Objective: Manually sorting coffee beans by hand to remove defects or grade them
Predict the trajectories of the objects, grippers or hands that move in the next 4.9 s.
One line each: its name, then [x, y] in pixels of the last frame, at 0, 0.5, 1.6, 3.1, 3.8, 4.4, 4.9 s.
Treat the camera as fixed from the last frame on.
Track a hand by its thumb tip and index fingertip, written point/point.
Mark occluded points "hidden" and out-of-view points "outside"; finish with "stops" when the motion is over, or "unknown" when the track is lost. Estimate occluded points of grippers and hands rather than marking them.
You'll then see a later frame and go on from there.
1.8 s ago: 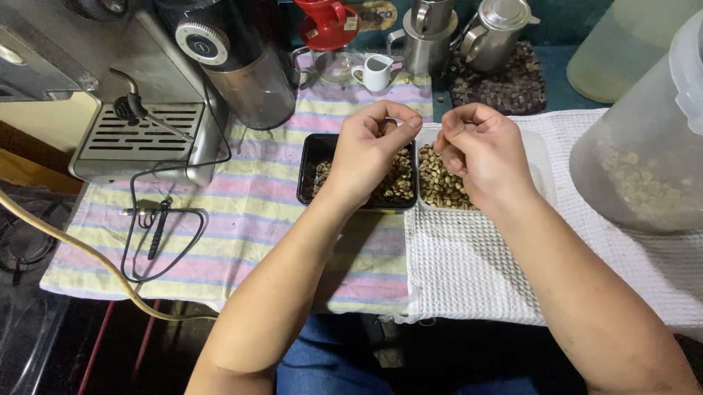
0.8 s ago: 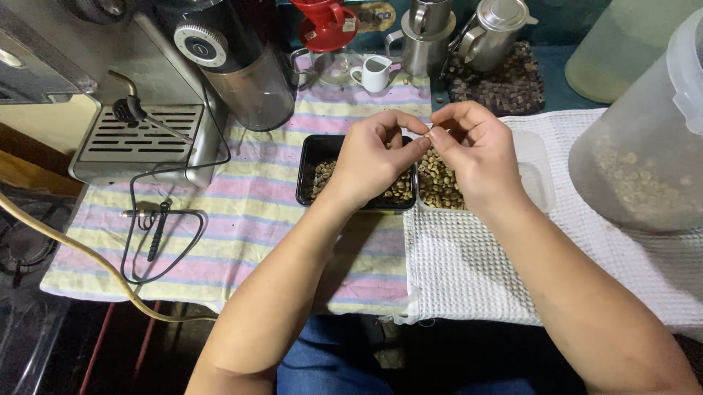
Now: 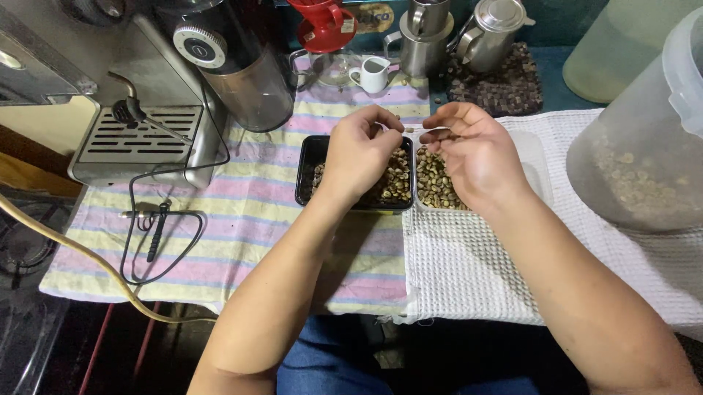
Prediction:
handful of green coffee beans: hidden hidden hidden [380, 158] [362, 155] [363, 148] [365, 149]
left hand: [392, 140]/[404, 131] [432, 135]/[435, 139] [428, 145]/[424, 138] [343, 102]/[394, 113] [307, 111]/[373, 108] [311, 105]/[373, 100] [334, 93]/[369, 112]
right hand: [441, 146]/[441, 114] [436, 126]/[449, 116] [436, 124]/[439, 118] [376, 173]/[375, 132] [359, 143]/[365, 142] [355, 123]/[362, 131] [351, 118]/[353, 118]

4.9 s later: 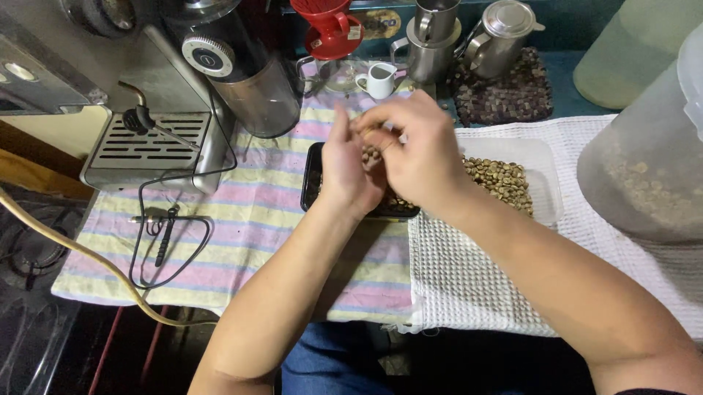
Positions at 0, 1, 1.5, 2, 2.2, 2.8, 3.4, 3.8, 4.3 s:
left hand: [340, 101]/[375, 119] [424, 136]/[427, 129] [426, 136]/[430, 128] [427, 135]/[427, 138] [426, 139]/[427, 140] [429, 140]/[429, 140] [426, 139]/[424, 135] [425, 145]/[427, 133] [422, 136]/[424, 138]
right hand: [356, 128]/[359, 127] [440, 132]/[432, 123] [438, 128]/[426, 138] [432, 139]/[430, 128] [432, 147]/[427, 132] [450, 117]/[430, 131] [459, 111]/[434, 122] [435, 131]/[430, 139] [433, 136]/[431, 130]

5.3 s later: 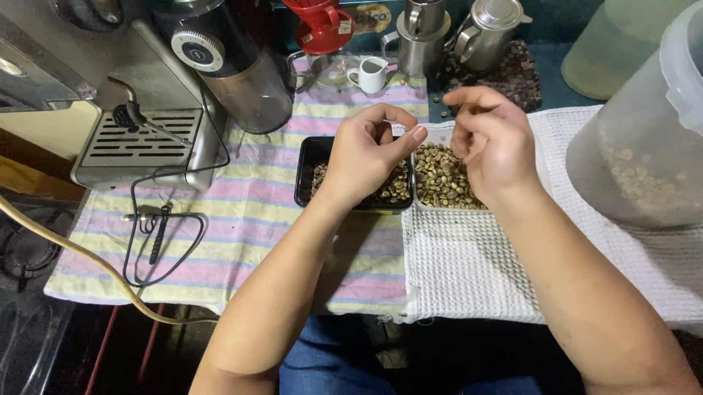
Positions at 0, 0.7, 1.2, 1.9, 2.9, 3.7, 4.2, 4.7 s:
left hand: [420, 134]/[414, 126] [422, 135]/[420, 132] [423, 138]/[420, 138] [412, 135]/[415, 126] [389, 140]/[400, 127] [421, 130]/[422, 129] [422, 142]/[417, 131] [418, 129]/[416, 135]
right hand: [460, 116]/[446, 96] [442, 123]/[430, 110] [436, 112]/[421, 126] [447, 103]/[426, 125] [444, 113]/[437, 105] [433, 113]/[415, 107] [426, 124]/[421, 134] [426, 123]/[424, 131]

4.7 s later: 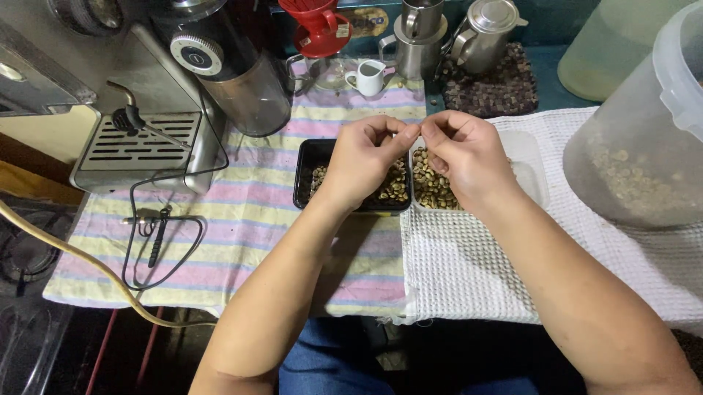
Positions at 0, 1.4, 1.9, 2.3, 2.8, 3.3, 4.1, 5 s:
left hand: [416, 131]/[413, 137] [419, 137]/[424, 134] [416, 137]/[414, 130] [417, 133]/[417, 136] [397, 142]/[406, 128] [413, 137]/[413, 137] [419, 141]/[414, 140] [414, 134]/[411, 146]
right hand: [424, 125]/[421, 133] [427, 123]/[421, 127] [422, 129]/[420, 131] [421, 138]/[420, 129] [435, 118]/[430, 113] [422, 134]/[419, 128] [422, 127]/[424, 123] [411, 142]/[427, 127]

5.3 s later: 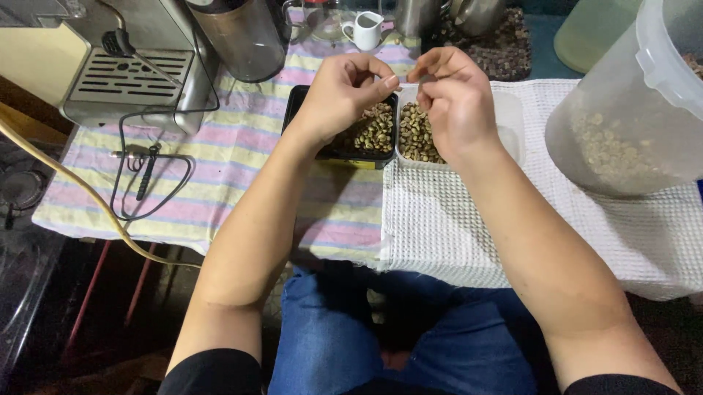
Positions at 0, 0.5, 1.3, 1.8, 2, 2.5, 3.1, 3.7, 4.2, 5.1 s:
left hand: [399, 79]/[392, 88] [383, 87]/[378, 91] [408, 84]/[403, 98] [411, 87]/[402, 98] [405, 85]/[402, 89] [398, 81]/[396, 84] [400, 75]/[394, 82] [402, 79]/[396, 87] [384, 84]/[388, 81] [336, 50]/[391, 65]
right hand: [427, 89]/[422, 66] [425, 74]/[430, 56] [411, 75]/[420, 68] [409, 72]/[421, 74] [409, 69]/[413, 76] [407, 72]/[409, 66] [432, 70]/[423, 58] [407, 75]/[413, 77] [398, 89]/[405, 71] [386, 96]/[372, 89]

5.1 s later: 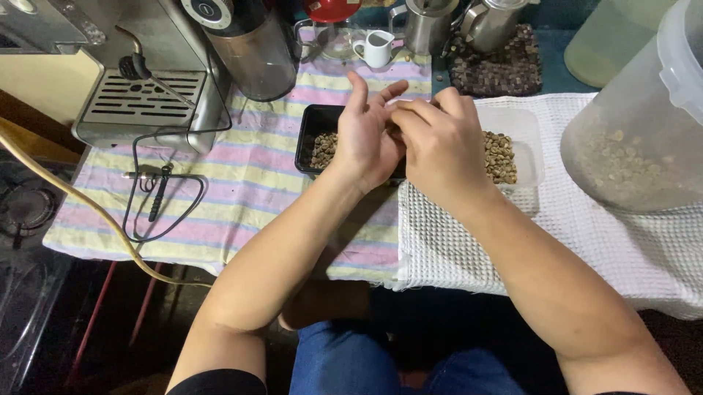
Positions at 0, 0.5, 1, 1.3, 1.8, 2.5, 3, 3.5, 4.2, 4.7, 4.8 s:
left hand: [350, 72]/[405, 85] [348, 72]/[406, 86] [349, 71]/[406, 87] [352, 71]/[410, 88] [350, 71]/[409, 87] [358, 76]/[397, 90] [429, 93]/[426, 110] [411, 92]/[415, 98] [425, 93]/[413, 105] [420, 94]/[414, 107] [413, 85]/[412, 99]
right hand: [404, 118]/[390, 111] [405, 121]/[392, 119] [402, 116]/[389, 125] [399, 110]/[391, 123] [403, 112]/[392, 123] [436, 83]/[432, 80] [432, 86]/[429, 84] [451, 90]/[442, 79] [427, 96]/[425, 91] [451, 80]/[443, 74] [450, 95]/[442, 74]

